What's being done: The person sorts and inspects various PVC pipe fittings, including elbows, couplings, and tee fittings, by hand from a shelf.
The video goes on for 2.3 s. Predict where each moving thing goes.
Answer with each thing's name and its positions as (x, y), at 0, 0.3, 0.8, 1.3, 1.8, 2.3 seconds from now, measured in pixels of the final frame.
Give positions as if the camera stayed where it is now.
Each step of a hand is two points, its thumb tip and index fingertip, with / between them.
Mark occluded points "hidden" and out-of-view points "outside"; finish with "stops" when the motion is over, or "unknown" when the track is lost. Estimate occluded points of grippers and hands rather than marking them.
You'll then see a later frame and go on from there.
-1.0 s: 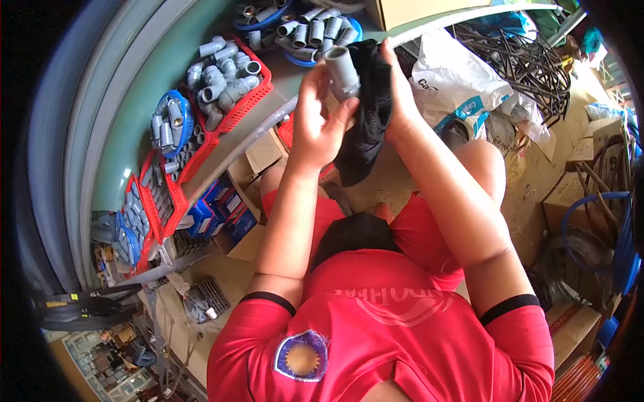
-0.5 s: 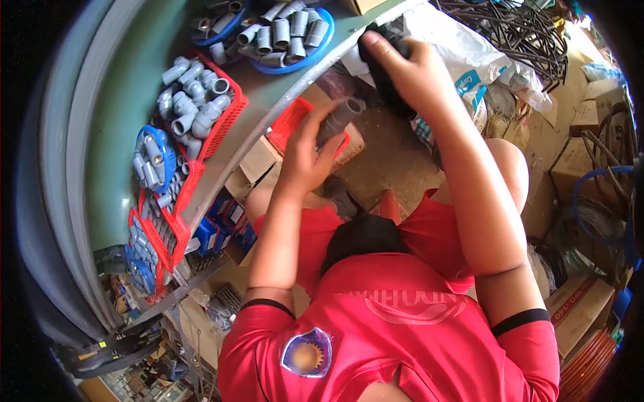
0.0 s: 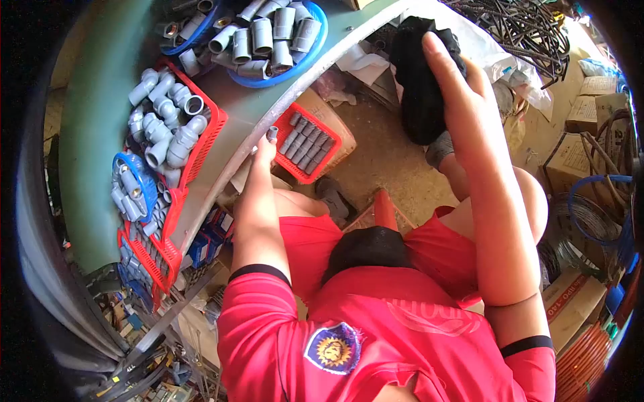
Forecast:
gray PVC coupling: (272, 134) (279, 131) (285, 131) hidden hidden hidden
black cloth: (421, 80) (413, 84) (398, 85) (382, 78) (304, 86) (334, 38)
left hand: (276, 137)/(268, 126) (279, 135)/(275, 124) (283, 134)/(282, 126) (280, 136)/(276, 125) (274, 219)/(282, 200) (135, 236)/(129, 222)
right hand: (432, 39)/(418, 63) (417, 56)/(411, 67) (395, 56)/(394, 75) (378, 43)/(381, 66) (355, 10)/(297, 18) outside

